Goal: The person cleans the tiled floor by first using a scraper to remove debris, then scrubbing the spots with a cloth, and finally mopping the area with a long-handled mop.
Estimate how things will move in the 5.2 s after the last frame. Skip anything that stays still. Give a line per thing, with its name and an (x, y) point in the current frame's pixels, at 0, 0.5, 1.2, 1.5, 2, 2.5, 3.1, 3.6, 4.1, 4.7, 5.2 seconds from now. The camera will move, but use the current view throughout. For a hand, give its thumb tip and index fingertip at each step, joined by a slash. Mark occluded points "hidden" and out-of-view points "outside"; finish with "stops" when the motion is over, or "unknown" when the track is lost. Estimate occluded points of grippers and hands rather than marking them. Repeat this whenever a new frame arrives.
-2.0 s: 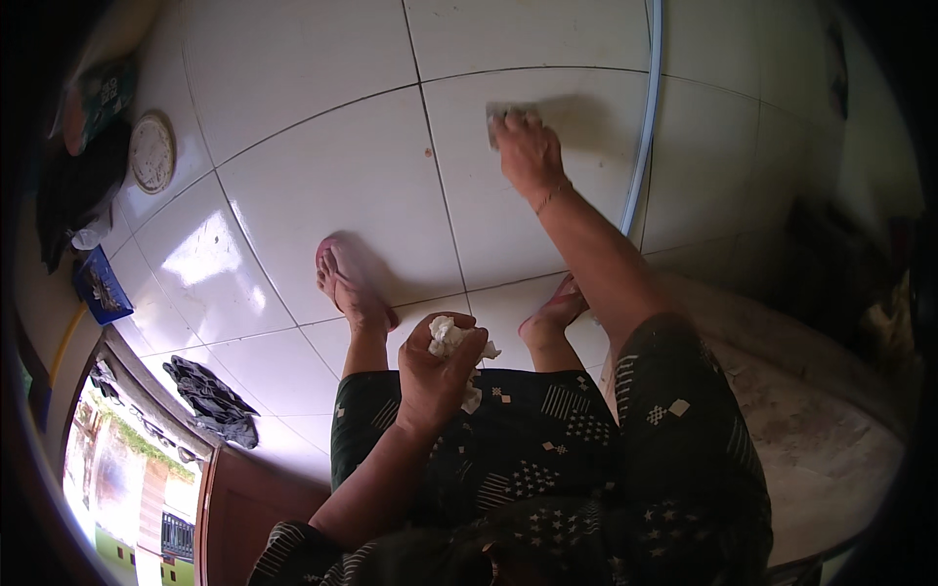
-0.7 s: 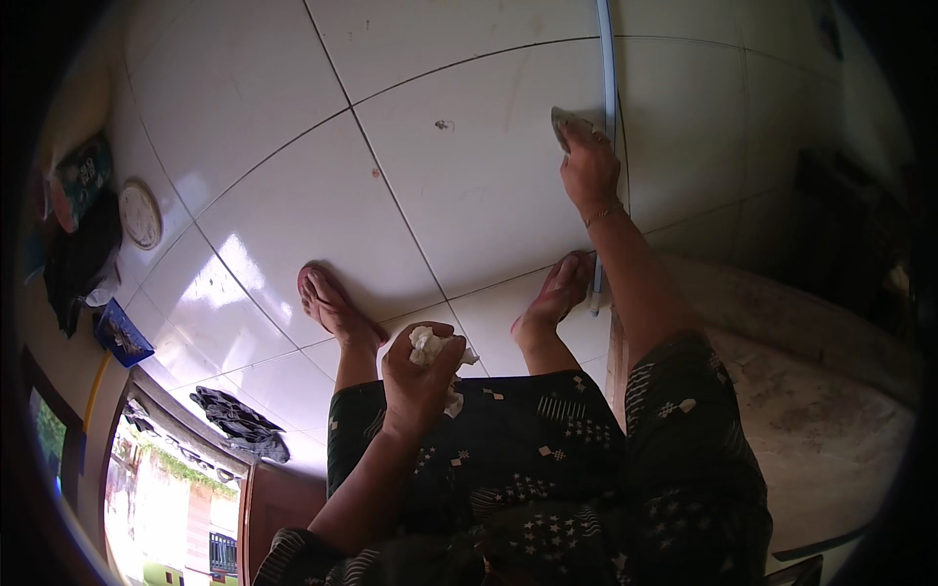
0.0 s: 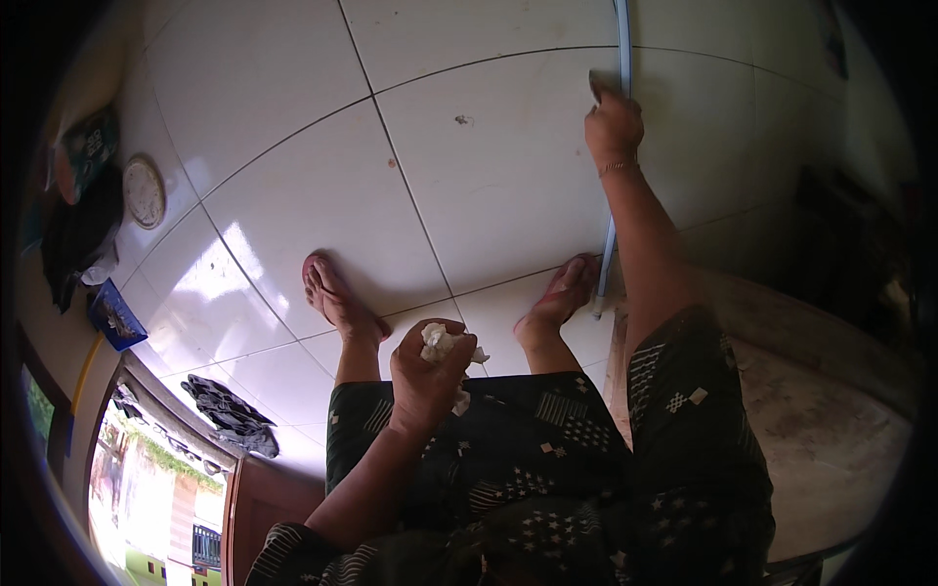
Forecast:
flat gray scraper: (601, 82) (485, 13) (425, 291) (437, 242) (276, 304) (217, 265) (213, 233) (228, 272) (227, 230) (203, 144) (207, 231)
crumpled white tissue: (441, 344) (407, 349) (267, 412) (278, 486) (277, 432) (221, 433) (214, 434) (208, 433) (205, 432) (203, 427) (195, 429)
left hand: (468, 341)/(459, 332) (436, 350)/(431, 340) (267, 402)/(275, 390) (273, 476)/(279, 465) (270, 419)/(280, 416) (214, 422)/(222, 419) (206, 425)/(214, 420) (201, 425)/(208, 420) (198, 423)/(206, 418) (198, 419)/(205, 414) (187, 418)/(196, 414)
right hand: (595, 108)/(586, 85) (499, 27)/(488, 11) (433, 300)/(431, 287) (450, 250)/(450, 241) (287, 318)/(276, 305) (227, 281)/(219, 270) (219, 244)/(215, 232) (236, 283)/(230, 271) (235, 247)/(231, 229) (208, 161)/(211, 146) (215, 244)/(210, 232)

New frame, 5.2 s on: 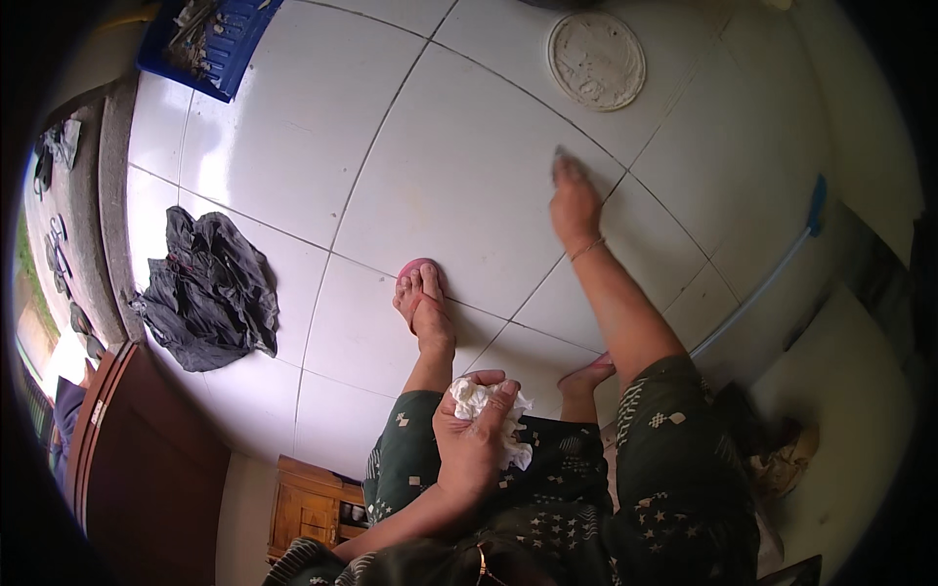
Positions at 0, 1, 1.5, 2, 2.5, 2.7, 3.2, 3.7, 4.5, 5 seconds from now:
flat gray scraper: (561, 158) (362, 218) (346, 206) (372, 114) (450, 35) (395, 99) (391, 26) (360, 3) (439, 133) (536, 151)
crumpled white tissue: (481, 401) (374, 397) (356, 401) (361, 408) (370, 394) (379, 385) (383, 371) (368, 366) (381, 370) (444, 387)
left hand: (511, 386)/(503, 379) (383, 374)/(384, 368) (359, 374)/(364, 372) (368, 385)/(371, 384) (384, 368)/(386, 368) (391, 361)/(393, 357) (404, 344)/(405, 347) (388, 338)/(391, 341) (404, 343)/(404, 344) (475, 365)/(469, 363)
right hand: (562, 182)/(561, 163) (366, 232)/(357, 212) (348, 235)/(336, 212) (374, 136)/(377, 119) (444, 54)/(448, 45) (402, 109)/(400, 94) (384, 48)/(390, 34) (362, 40)/(372, 37) (445, 142)/(437, 124) (535, 171)/(537, 148)

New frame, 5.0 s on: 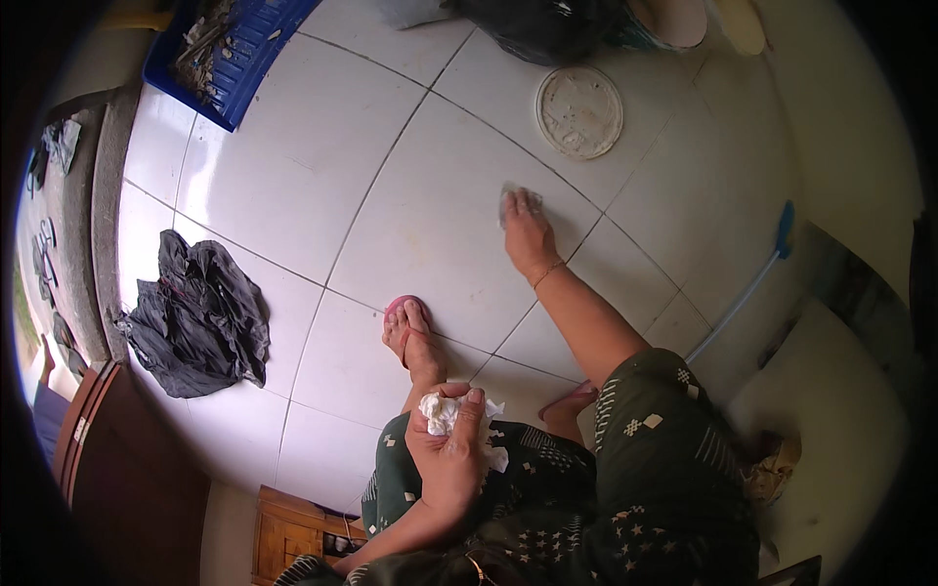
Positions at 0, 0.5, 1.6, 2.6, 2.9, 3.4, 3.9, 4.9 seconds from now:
flat gray scraper: (516, 196) (502, 149) (617, 362) (695, 253) (598, 244) (572, 253) (586, 223) (599, 242)
crumpled white tissue: (447, 415) (488, 422) (537, 414) (664, 312) (571, 286) (554, 281) (558, 266) (575, 279)
left hand: (475, 394)/(468, 392) (516, 404)/(507, 404) (563, 398)/(558, 382) (692, 286)/(663, 294) (604, 259)/(587, 271) (577, 270)/(562, 278) (582, 261)/(575, 268) (595, 276)/(587, 277)
right hand: (515, 215)/(516, 193) (507, 159)/(508, 163) (634, 357)/(624, 339) (700, 267)/(697, 249) (611, 271)/(605, 256) (591, 290)/(588, 286) (651, 104)/(645, 99) (621, 140)/(614, 139)

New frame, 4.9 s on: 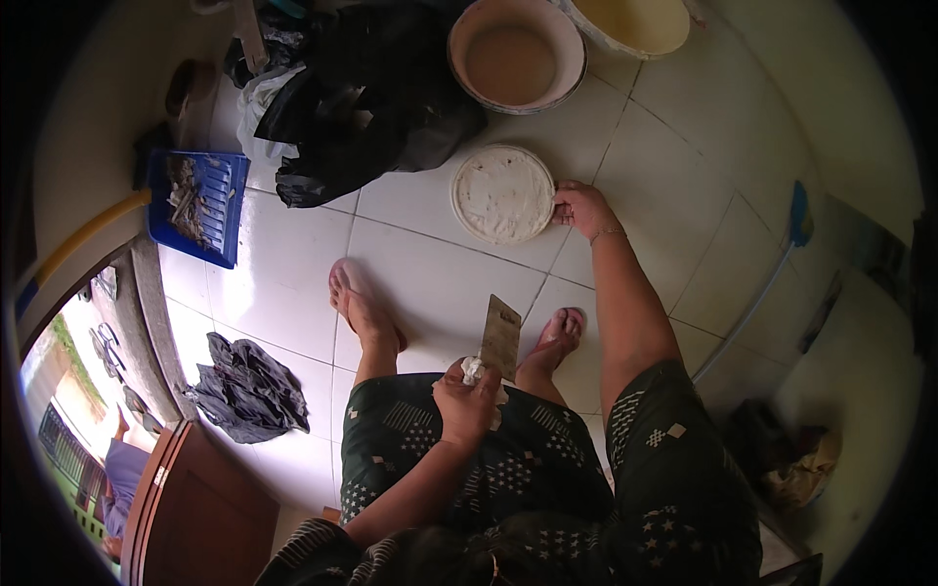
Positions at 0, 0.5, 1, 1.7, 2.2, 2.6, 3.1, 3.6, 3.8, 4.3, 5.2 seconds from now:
flat gray scraper: (501, 335) (520, 353) (529, 344) (512, 330) (518, 327) (490, 308) (488, 300) (619, 213) (625, 169) (590, 130) (533, 149)
crumpled white tissue: (475, 374) (497, 379) (507, 372) (488, 363) (490, 360) (464, 348) (468, 363) (486, 373) (487, 372) (484, 374) (470, 372)
round white bucket lid: (503, 193) (537, 205) outside outside outside outside stops
left hand: (493, 370)/(490, 368) (512, 381)/(506, 387) (518, 377)/(511, 379) (503, 368)/(497, 372) (506, 365)/(501, 368) (482, 347)/(482, 347) (480, 340)/(482, 339) (499, 357)/(498, 352) (498, 358)/(500, 356) (498, 361)/(500, 358) (491, 359)/(493, 355)
right hand: (557, 195)/(551, 195) (603, 216)/(588, 209) (592, 31)/(581, 20) outside outside (520, 5)/(516, 2) (514, 323)/(512, 327) (622, 224)/(628, 215) (627, 177)/(629, 170) (585, 131)/(593, 126) (526, 150)/(533, 139)

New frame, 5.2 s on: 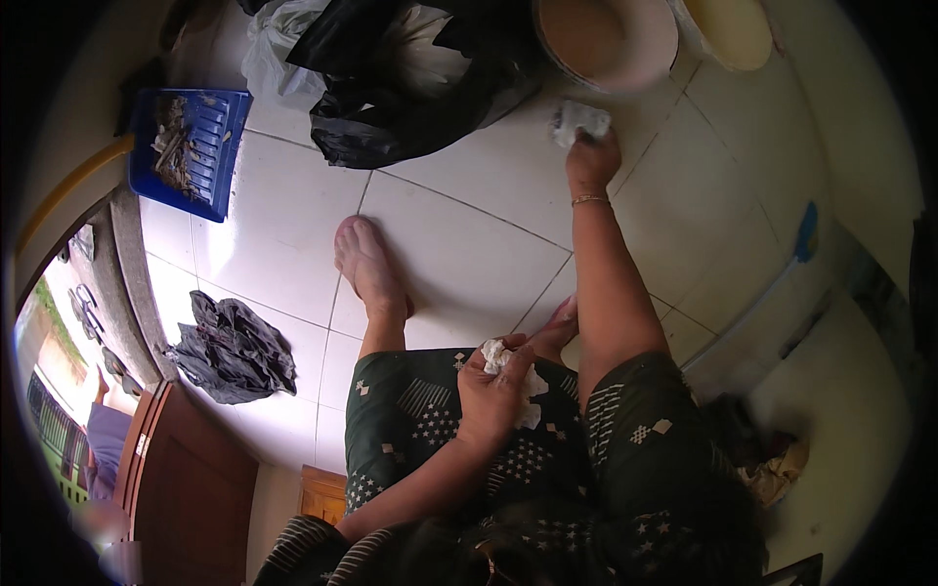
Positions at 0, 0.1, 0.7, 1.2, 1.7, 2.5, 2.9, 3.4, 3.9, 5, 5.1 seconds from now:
flat gray scraper: (580, 125) (537, 138) (518, 159) (679, 123) (675, 142) (574, 210) (517, 244) (508, 190) (358, 168) (287, 249) (281, 221)
crumpled white tissue: (503, 362) (506, 365) (496, 368) (503, 365) (517, 364) (525, 358) (485, 438) (433, 414) (437, 425) (413, 430) (416, 434)
left hand: (529, 351)/(527, 345) (533, 353)/(531, 348) (524, 356)/(520, 347) (531, 355)/(523, 344) (543, 356)/(533, 347) (546, 347)/(537, 337) (509, 424)/(499, 412) (446, 403)/(444, 397) (445, 431)/(443, 418) (409, 444)/(412, 421) (411, 447)/(414, 424)
right hand: (573, 125)/(581, 115) (544, 142)/(550, 130) (529, 163)/(536, 148) (677, 122)/(688, 123) (666, 153)/(669, 146) (584, 215)/(581, 208) (540, 242)/(538, 237) (508, 196)/(511, 193) (358, 181)/(363, 174) (298, 236)/(292, 237) (300, 224)/(295, 223)

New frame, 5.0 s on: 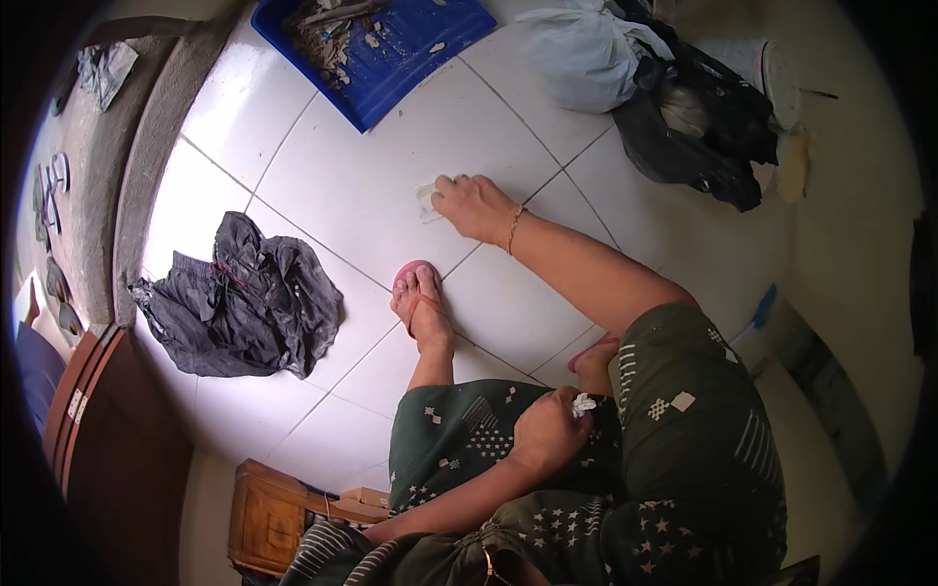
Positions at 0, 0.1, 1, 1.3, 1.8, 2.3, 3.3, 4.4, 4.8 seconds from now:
flat gray scraper: (431, 202) (435, 170) (494, 159) (623, 209) (546, 206) (579, 282) (696, 404) (594, 415) (590, 431)
crumpled white tissue: (583, 404) (586, 407) (567, 435) (570, 431) (524, 390) (532, 376) (668, 445) (588, 453) (578, 470)
blue long-handled broom: (739, 335) (739, 335) (739, 335) (739, 335) (739, 335) (739, 335) (739, 335) (683, 376) (733, 380)
left hand: (583, 416)/(574, 398) (586, 419)/(577, 400) (573, 444)/(554, 436) (571, 441)/(554, 435) (536, 402)/(517, 399) (548, 354)/(537, 354) (684, 425)/(678, 417) (592, 437)/(586, 436) (589, 452)/(577, 450)
right hand: (455, 193)/(444, 192) (461, 183)/(452, 179) (506, 168)/(512, 165) (619, 212)/(620, 210) (546, 219)/(553, 220) (581, 296)/(568, 306) (692, 423)/(681, 424) (661, 380)/(661, 381) (709, 398)/(711, 398)

